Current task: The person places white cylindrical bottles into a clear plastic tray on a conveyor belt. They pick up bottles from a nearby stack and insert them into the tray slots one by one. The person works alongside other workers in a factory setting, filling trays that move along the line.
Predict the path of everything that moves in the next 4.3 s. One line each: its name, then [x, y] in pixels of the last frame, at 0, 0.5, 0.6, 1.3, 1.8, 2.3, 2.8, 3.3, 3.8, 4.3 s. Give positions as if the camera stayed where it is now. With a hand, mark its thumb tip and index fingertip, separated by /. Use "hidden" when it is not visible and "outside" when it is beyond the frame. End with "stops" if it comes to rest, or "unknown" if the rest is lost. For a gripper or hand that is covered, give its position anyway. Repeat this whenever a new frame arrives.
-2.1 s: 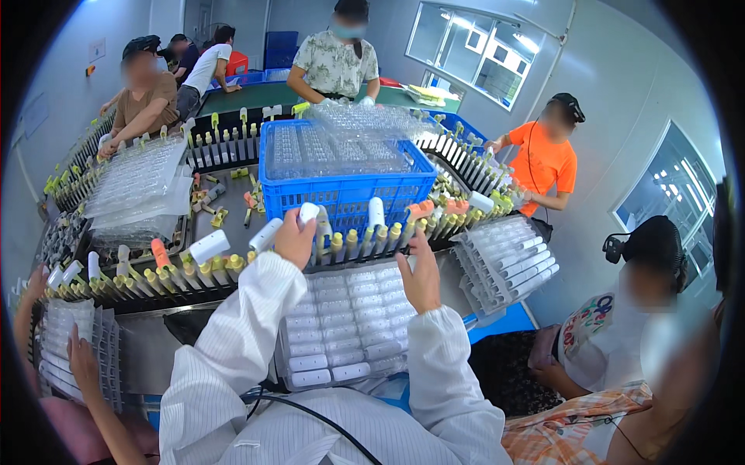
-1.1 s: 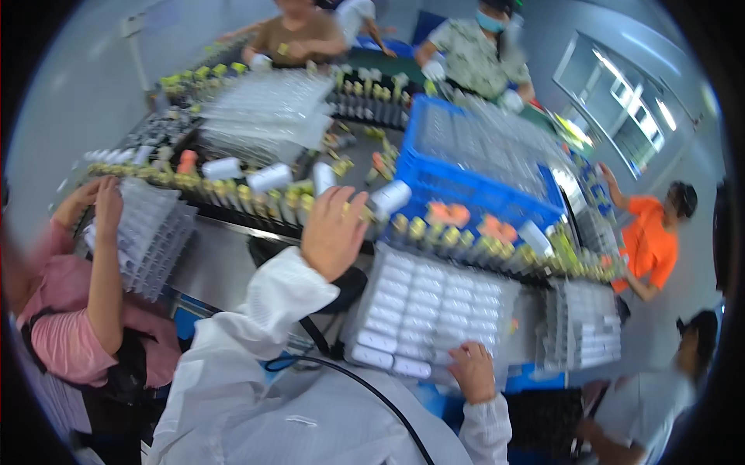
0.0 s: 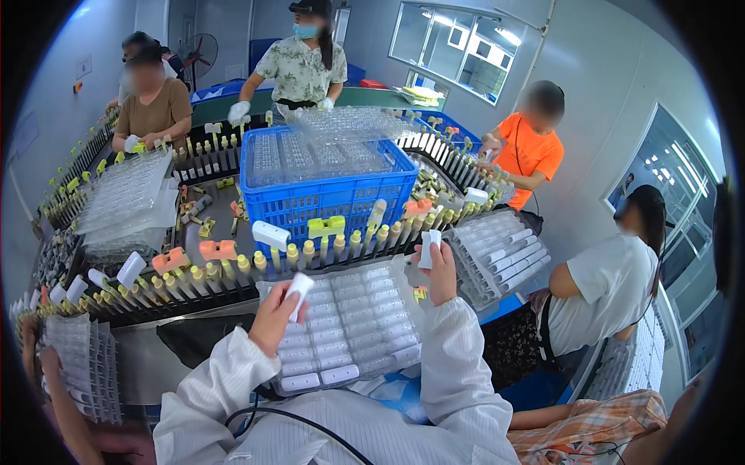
white cylindrical bottle: [430, 248] [365, 203] [354, 209] [83, 289] [83, 289] [83, 289] [83, 289] [83, 289] [83, 289] hidden
white cylindrical bottle: [298, 293] [280, 278] [273, 276] [350, 262] [380, 204] [331, 217] [192, 255] stops
white cylindrical bottle: hidden hidden hidden hidden [414, 345] [473, 274] [465, 197] [402, 196] [362, 213] [301, 227]
white cylindrical bottle: [300, 381] [300, 381] [300, 381] [300, 381] [300, 381] [300, 381] [300, 381] [300, 381] [315, 380] [298, 361]
white cylindrical bottle: [340, 374] [340, 374] [340, 374] [340, 374] [340, 374] [340, 374] [340, 374] [340, 374] [340, 374] [360, 359]
left hand: [297, 297]/[302, 293] [277, 277]/[285, 271] [273, 276]/[280, 269] [352, 263]/[357, 257] [386, 211]/[373, 205] [333, 224]/[320, 219] [300, 291]/[301, 263] [296, 380]/[297, 367] [314, 386]/[310, 379] [298, 375]/[296, 357]
right hand: [433, 243]/[428, 238] [362, 211]/[374, 205] [352, 219]/[364, 206] [410, 358]/[408, 348] [414, 352]/[415, 337] [481, 269]/[469, 266] [458, 197]/[463, 201] [402, 202]/[411, 194] [366, 226]/[373, 195] [344, 382]/[335, 371]

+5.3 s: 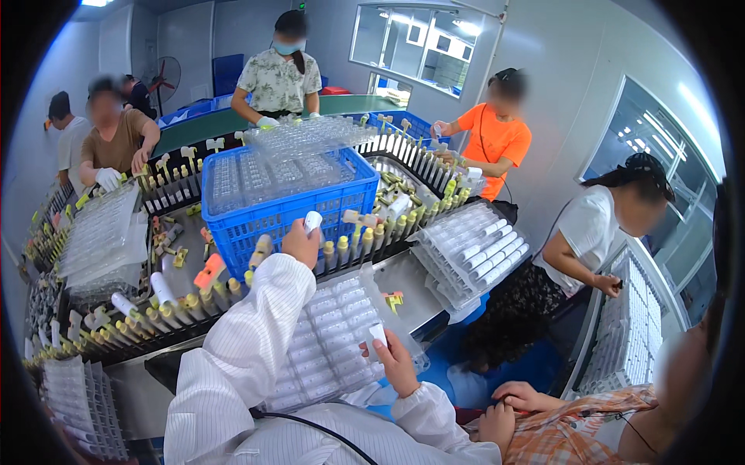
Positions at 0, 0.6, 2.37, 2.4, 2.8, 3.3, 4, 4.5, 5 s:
clear plastic tray with bubble wrap: [332, 339] [332, 339] [316, 340] [314, 337] [334, 334] [487, 402] hidden hidden hidden
white cylindrical bottle: [312, 222] [249, 248] [157, 292] [157, 292] [157, 292] hidden hidden hidden hidden
white cylindrical bottle: [377, 337] [408, 288] [253, 253] [253, 253] [253, 253] hidden hidden hidden hidden
white cylindrical bottle: hidden hidden hidden hidden hidden hidden hidden [286, 305] [302, 304]
left hand: [317, 229]/[306, 221] [256, 255]/[243, 238] [251, 345]/[238, 325] [250, 345]/[238, 325] [233, 337]/[238, 327] [262, 335]/[255, 318] [273, 338]/[271, 326] [280, 326]/[281, 313] [296, 313]/[291, 305]
right hand: [377, 342]/[372, 332] [410, 288]/[407, 279] [391, 306]/[396, 307] [391, 304]/[395, 305] [420, 323]/[419, 320] outside unknown

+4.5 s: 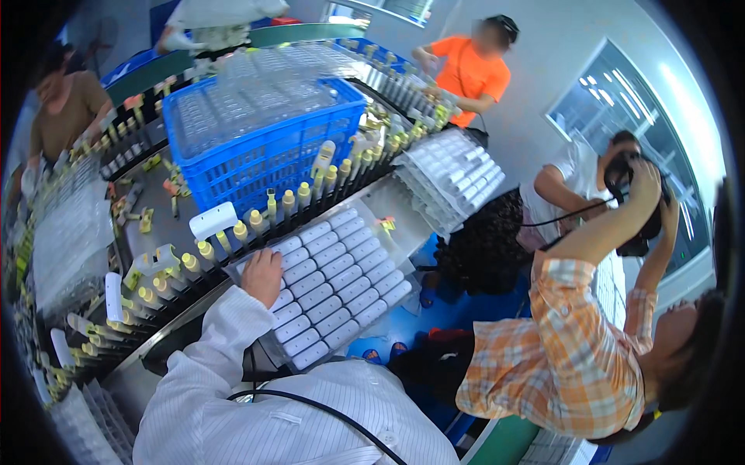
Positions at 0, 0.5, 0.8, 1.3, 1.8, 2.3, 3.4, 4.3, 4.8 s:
white cylindrical bottle: [285, 246] [299, 243] [301, 237] [213, 222] [156, 229] [117, 285] [117, 285] hidden hidden
white cylindrical bottle: hidden hidden [339, 224] [346, 207] [379, 176] [262, 173] [148, 261] stops
white cylindrical bottle: hidden hidden hidden [259, 262] [259, 262] [259, 262] [241, 192] [149, 247] [104, 299]
white cylindrical bottle: hidden hidden hidden hidden [328, 232] hidden [313, 235] [306, 158] [252, 193]
left hand: [282, 271]/[281, 256] [293, 254]/[286, 245] [300, 250]/[288, 238] [215, 223]/[211, 220] [165, 239]/[149, 241] [230, 292]/[224, 277] [247, 204]/[229, 195] [156, 251]/[134, 234] [259, 278]/[260, 266]
right hand: [585, 461]/[604, 457] [356, 227]/[350, 217] [346, 229]/[338, 218] [354, 215]/[350, 204] [373, 171]/[364, 169] [264, 183]/[270, 165] [317, 237]/[312, 226] [309, 166]/[310, 150] [279, 204]/[279, 166]

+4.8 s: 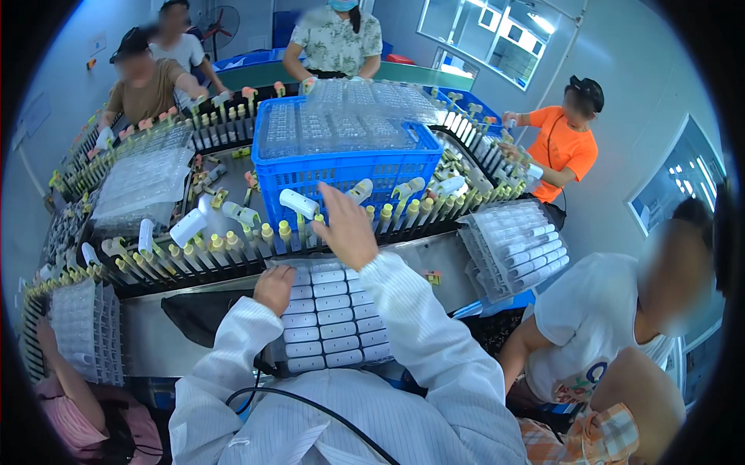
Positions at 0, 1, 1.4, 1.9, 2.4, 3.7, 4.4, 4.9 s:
white cylindrical bottle: hidden [333, 240] [338, 177] [302, 195] [245, 205] [248, 219] hidden hidden
white cylindrical bottle: hidden [349, 263] [387, 273] [442, 255] [458, 178] [367, 197] stops
white cylindrical bottle: hidden hidden hidden hidden hidden [306, 292] [304, 281] [356, 225]
white cylindrical bottle: hidden hidden hidden hidden hidden hidden [408, 250] [428, 249]
left hand: [289, 282]/[294, 272] [335, 245]/[336, 233] [345, 182]/[336, 180] [301, 201]/[290, 198] [241, 211]/[230, 206] [299, 300]/[302, 288] [305, 288]/[306, 275] [359, 231]/[360, 224]
right hand: [321, 221]/[329, 187] [358, 266]/[362, 258] [400, 266]/[391, 266] [453, 249]/[442, 245] [452, 176]/[458, 180] [361, 291]/[360, 279] [456, 239]/[446, 233] [467, 249]/[459, 241]

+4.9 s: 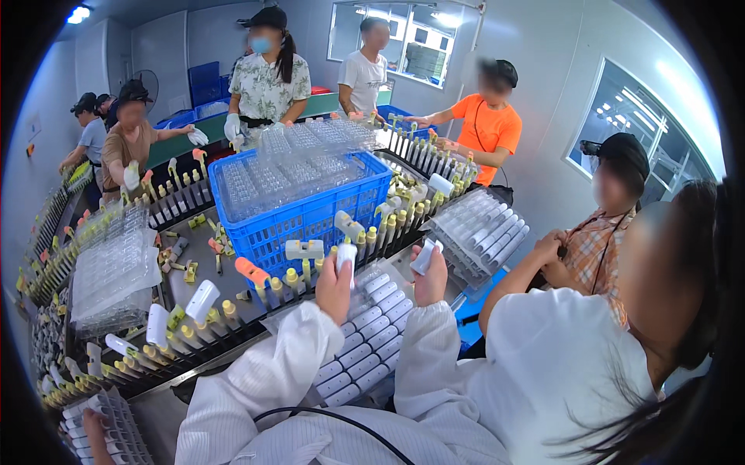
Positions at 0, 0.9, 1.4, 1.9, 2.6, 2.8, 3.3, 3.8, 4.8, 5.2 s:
white cylindrical bottle: [346, 258] [250, 261] [183, 301] [103, 356] [103, 356] [103, 356] hidden hidden hidden hidden
white cylindrical bottle: [425, 256] [347, 215] [226, 292] [172, 320] [172, 320] [172, 320] [172, 320] [172, 320] hidden hidden
white cylindrical bottle: hidden hidden hidden hidden [284, 324] [287, 310] [289, 230] [272, 256] [182, 299] [148, 329]
white cylindrical bottle: hidden hidden hidden hidden [322, 296] [361, 297] [387, 300] [354, 228] [425, 193] [378, 211]
left hand: [344, 264]/[342, 258] [271, 264]/[258, 261] [222, 294]/[201, 272] [316, 351]/[315, 343] [288, 334]/[281, 328] [288, 312]/[288, 305] [296, 234]/[285, 234] [272, 254]/[270, 256] [216, 320]/[203, 294] [307, 349]/[306, 334]
right hand: [439, 248]/[429, 245] [367, 209]/[376, 210] [308, 243]/[309, 216] [334, 312]/[327, 303] [332, 296]/[327, 291] [370, 286]/[358, 292] [393, 295]/[382, 296] [351, 237]/[357, 218] [423, 200]/[429, 187] [383, 211]/[370, 206]

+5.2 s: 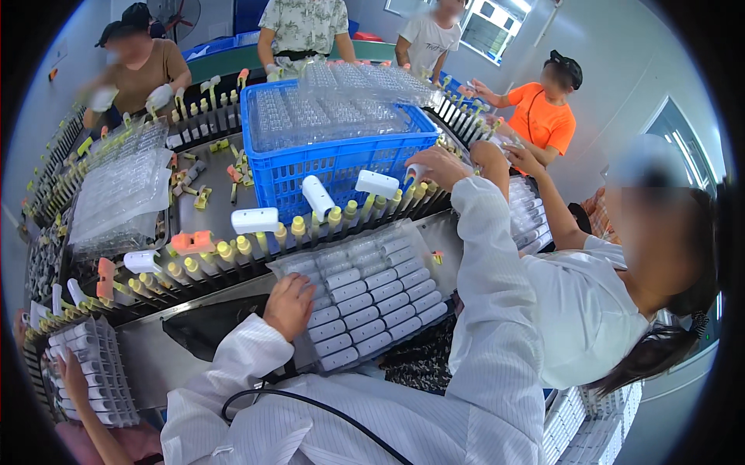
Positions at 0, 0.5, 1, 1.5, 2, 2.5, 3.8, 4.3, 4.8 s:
white cylindrical bottle: [416, 172] [365, 181] [306, 194] [306, 194] hidden hidden hidden hidden hidden
left hand: [309, 304]/[312, 288] [315, 314]/[317, 298] [317, 327]/[317, 315] [314, 325]/[313, 310] [312, 320]/[308, 309] [294, 351]/[291, 334] [326, 322]/[328, 305] [321, 323]/[321, 308] [323, 323]/[321, 309]
right hand: [422, 173]/[410, 165] [364, 196]/[362, 166] [343, 284]/[338, 271] [420, 403]/[529, 191] unknown

